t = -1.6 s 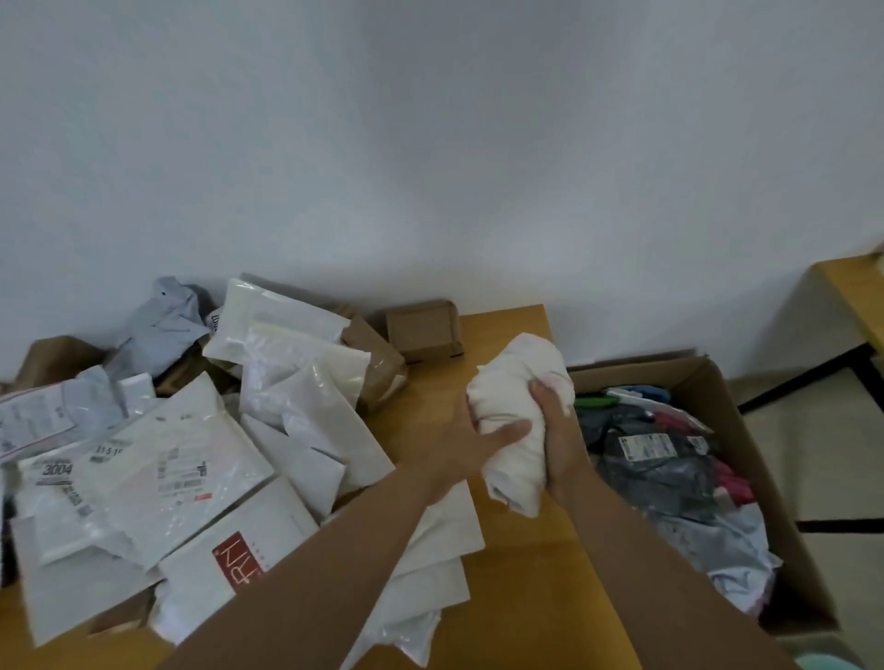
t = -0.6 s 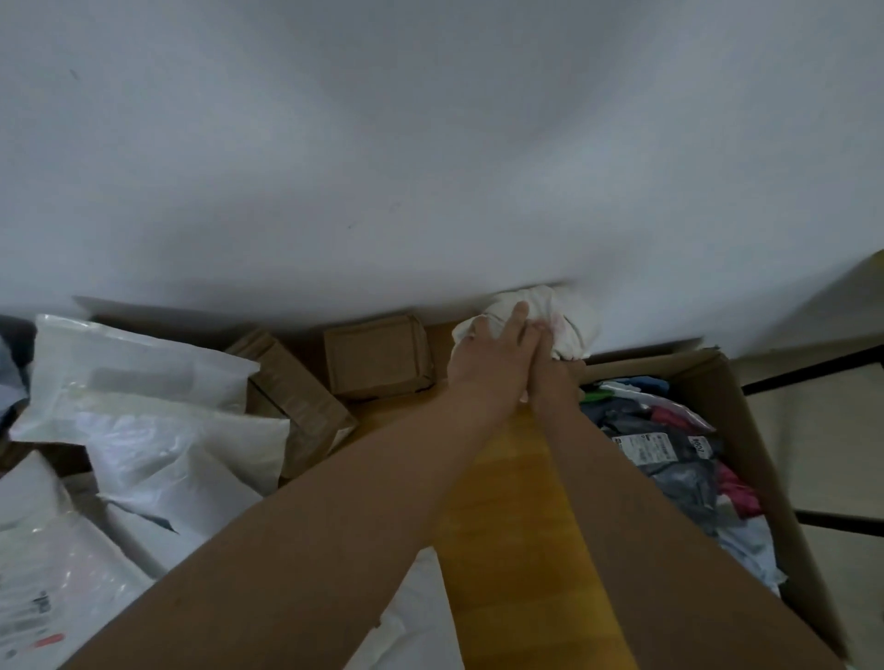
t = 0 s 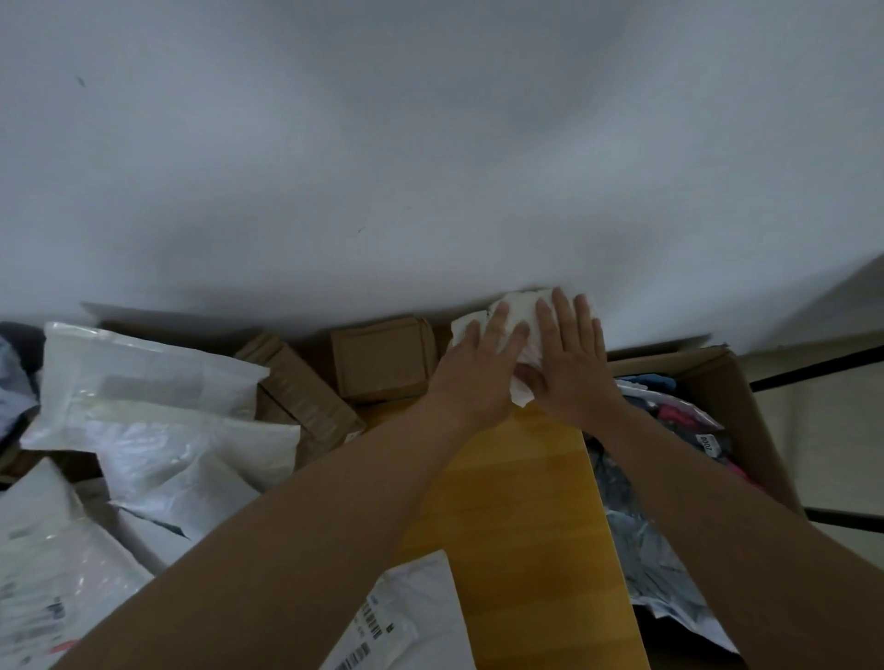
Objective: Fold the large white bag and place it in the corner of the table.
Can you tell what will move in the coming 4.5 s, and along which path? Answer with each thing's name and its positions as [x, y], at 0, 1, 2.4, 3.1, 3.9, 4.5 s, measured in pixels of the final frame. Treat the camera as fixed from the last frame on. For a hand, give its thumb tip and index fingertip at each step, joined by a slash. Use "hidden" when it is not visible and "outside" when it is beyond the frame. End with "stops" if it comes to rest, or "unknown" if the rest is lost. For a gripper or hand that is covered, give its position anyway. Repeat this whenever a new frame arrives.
large white bag: [522, 336] [521, 341] [537, 366] [541, 368] [533, 368] [517, 362]
left hand: [510, 382]/[523, 318] [505, 377]/[485, 318] [484, 436]/[463, 369] [483, 432]/[453, 379] [469, 442]/[438, 372] [521, 483]/[521, 424]
right hand: [513, 362]/[541, 302] [508, 378]/[549, 317] [516, 397]/[587, 376] [517, 418]/[592, 390] [520, 407]/[602, 384] [558, 372]/[608, 357]

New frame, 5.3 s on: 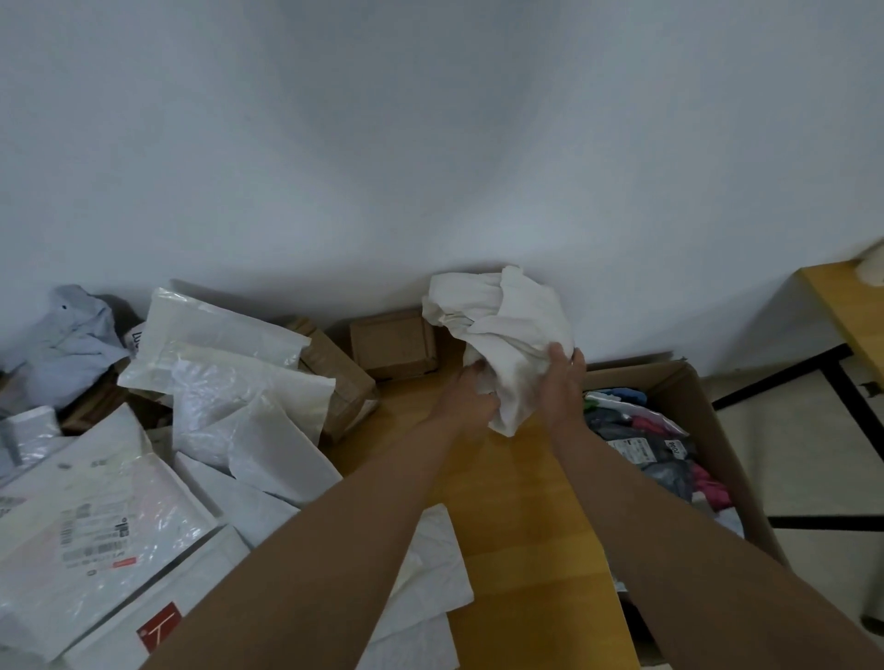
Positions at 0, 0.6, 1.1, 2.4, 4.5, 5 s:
large white bag: [508, 338] [489, 335] [490, 336] [526, 349] [513, 334] [509, 335]
left hand: [496, 394]/[500, 386] [488, 406]/[471, 366] [469, 397]/[447, 362] [510, 390]/[519, 352] [522, 359]/[482, 307] [514, 364]/[495, 313]
right hand: [556, 347]/[575, 349] [545, 336]/[523, 344] [568, 339]/[570, 347] [543, 372]/[575, 390] unknown

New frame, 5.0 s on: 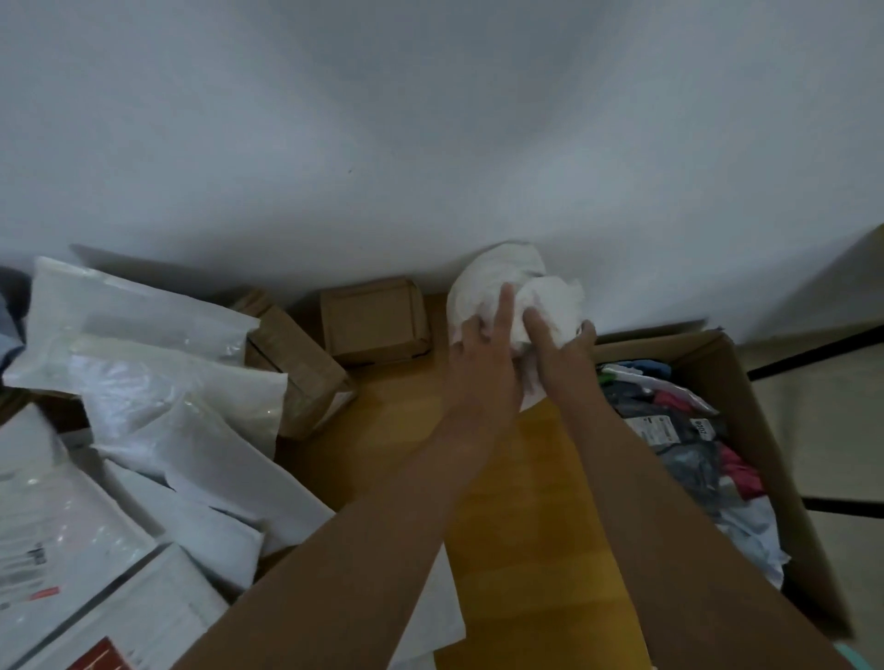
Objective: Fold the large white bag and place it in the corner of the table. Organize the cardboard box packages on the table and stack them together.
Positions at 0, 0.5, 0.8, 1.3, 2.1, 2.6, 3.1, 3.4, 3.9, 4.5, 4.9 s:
white envelope with red logo: [127, 629] [127, 629] [127, 629] [127, 629] [179, 661] outside outside outside outside outside outside
wide plain white bubble mailer: hidden hidden hidden hidden hidden outside outside outside [456, 665] [510, 654] [510, 654]
small white mailer with barcode and QR code: hidden hidden hidden hidden [334, 596] [380, 503] stops
shiny white mailer with blue mark: hidden hidden hidden hidden [107, 664] [107, 664] [107, 664] [107, 664] [107, 664] outside outside
left hand: [520, 348]/[497, 284] [506, 359]/[485, 284] [486, 366]/[441, 302] [381, 418]/[384, 390] outside outside/[259, 665] outside outside outside outside outside
right hand: [533, 313]/[569, 321] [520, 314]/[591, 289] [535, 326]/[596, 302] [420, 419]/[443, 382] outside/[346, 599] outside outside outside outside outside/[157, 596] outside

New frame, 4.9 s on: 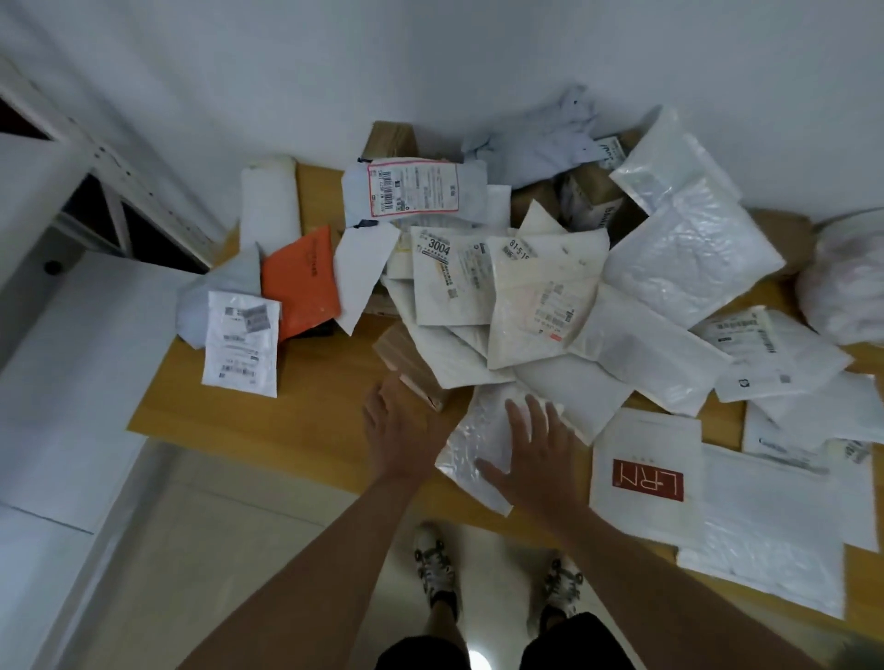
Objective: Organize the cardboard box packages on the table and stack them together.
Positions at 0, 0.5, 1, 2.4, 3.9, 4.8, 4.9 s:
shiny white mailer with blue mark: [486, 442] [479, 473] stops
white bubble mailer marked 3002: [449, 352] [451, 316] [470, 382] [440, 381] stops
plain brown cardboard box: [409, 365] [433, 355] [365, 390] [365, 407] stops
small white mailer with dark sticker: [242, 343] [242, 343] [242, 343] [255, 347] [304, 387] [318, 427] [318, 427]
small grey poly mailer: [214, 293] [214, 293] [214, 293] [206, 291] [241, 336] [210, 352] [210, 352]
orange mailer: [300, 283] [300, 283] [300, 283] [300, 283] [302, 299] [311, 343] [311, 343]
long white bubble mailer: [269, 204] [269, 204] [269, 204] [269, 204] [269, 204] [289, 213] [282, 211]
left hand: [443, 405]/[390, 378] [450, 390]/[407, 346] [399, 421]/[330, 360] [202, 349]/[176, 315] [222, 325]/[219, 335] [199, 282]/[175, 275] [197, 265]/[177, 254]
right hand: [477, 461]/[509, 412] [499, 339]/[491, 347] [509, 414]/[503, 414] [232, 372]/[256, 324] [221, 337]/[269, 313] [250, 251]/[273, 216] [252, 237]/[274, 213]

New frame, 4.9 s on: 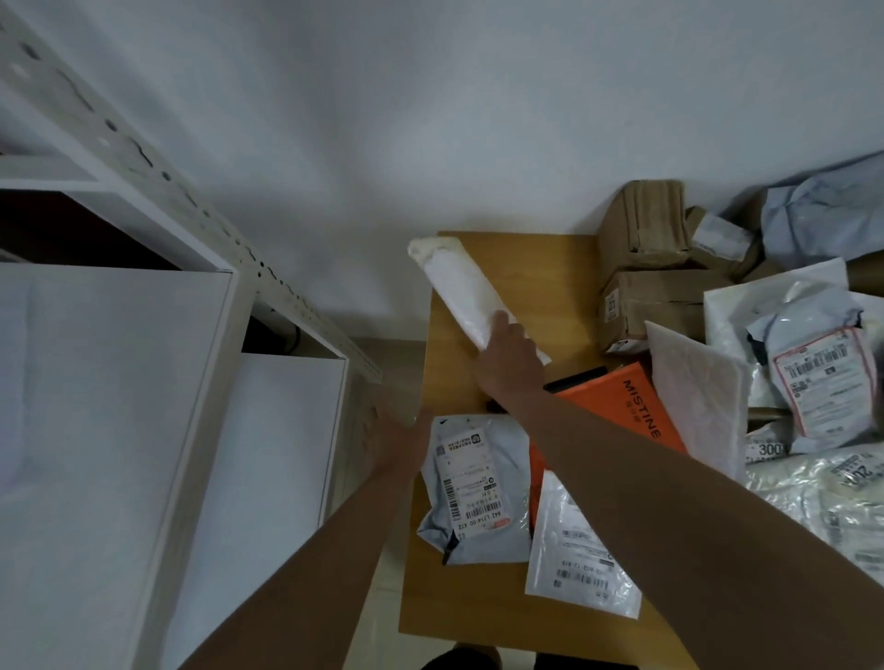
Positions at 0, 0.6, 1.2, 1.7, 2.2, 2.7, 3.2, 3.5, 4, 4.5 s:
long white bubble mailer: [474, 297] [545, 417] [552, 421] [537, 429] stops
cardboard box with split top seam: [655, 309] [655, 309] [655, 309] [652, 302] [626, 304] [571, 300] [530, 277] [481, 233] stops
taped cardboard box: [642, 225] [642, 225] [642, 225] [647, 215] [621, 223] [590, 220] [618, 228] [588, 252] [590, 273] [588, 275]
left hand: [429, 402]/[383, 384] [477, 385]/[446, 370] [524, 389]/[498, 351] [631, 344]/[637, 275] [575, 321]/[587, 272] [541, 321]/[524, 254] [512, 300]/[521, 228] [468, 257]/[461, 203] [496, 254]/[486, 215] [494, 243]/[485, 224]
right hand: [486, 352]/[500, 314] [620, 425]/[623, 405] [653, 436]/[685, 389] [635, 229]/[667, 198] [624, 233]/[677, 207] [589, 230]/[621, 197] [624, 251]/[652, 209] [591, 288]/[613, 230] [562, 270]/[609, 259] [624, 254]/[626, 255]

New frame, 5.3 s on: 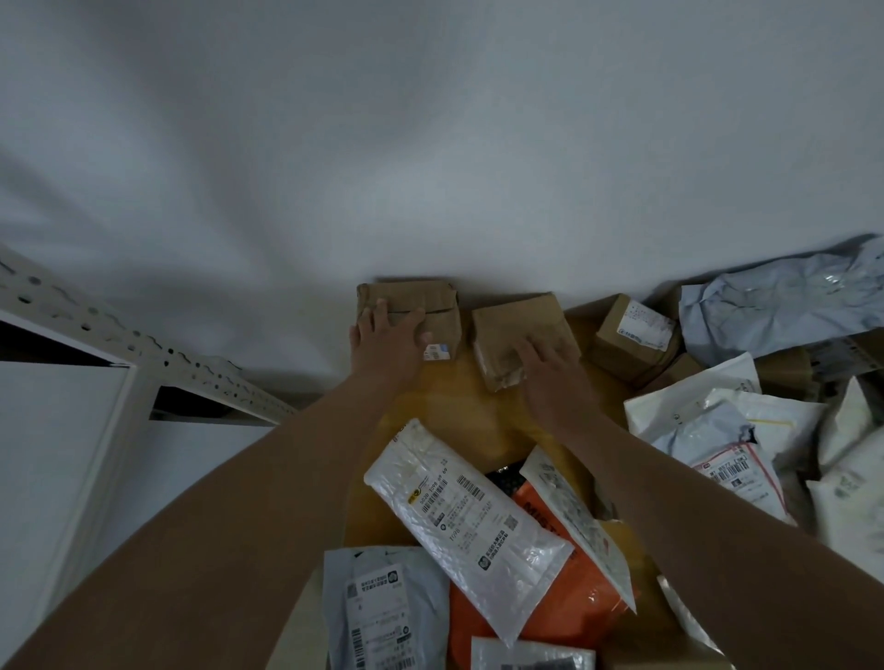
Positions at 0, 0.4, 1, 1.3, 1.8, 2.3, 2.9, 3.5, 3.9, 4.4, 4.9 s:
taped cardboard box: [524, 338] [502, 331] stops
small cardboard box with white label: [635, 338] [635, 338] [617, 333] [601, 336] [592, 343] [588, 330] [586, 339] [593, 330] stops
flat brown cardboard box: [619, 484] [619, 484] [619, 484] [619, 484] [619, 484] [619, 484] [619, 484] [619, 484] [619, 484] [658, 500] [629, 434]
white padded mailers: [691, 397] [691, 397] [691, 397] [691, 397] [691, 397] [691, 397] [691, 397] [691, 397] [670, 454] [731, 533] [667, 499]
grey mailer with red-bordered label: [725, 463] [725, 463] [725, 463] [725, 463] [725, 463] [725, 463] [725, 463] [725, 463] [725, 463] outside outside
left hand: [426, 332]/[417, 310] [423, 332]/[417, 308] [435, 330]/[423, 303] [443, 342]/[427, 310] [449, 348]/[428, 309] [449, 359]/[427, 315] [445, 357]/[430, 309] [453, 347]/[431, 302] [579, 429]/[566, 387] [671, 548]/[677, 454] [657, 473]/[640, 396]
right hand: [529, 382]/[515, 346] [496, 362]/[495, 328] [603, 339]/[631, 306] [581, 360]/[598, 298] [603, 359]/[603, 330] [594, 349]/[597, 325] [599, 342]/[595, 308] [645, 336]/[672, 320] [695, 408]/[712, 379] [760, 460]/[785, 468] [782, 439]/[779, 434]

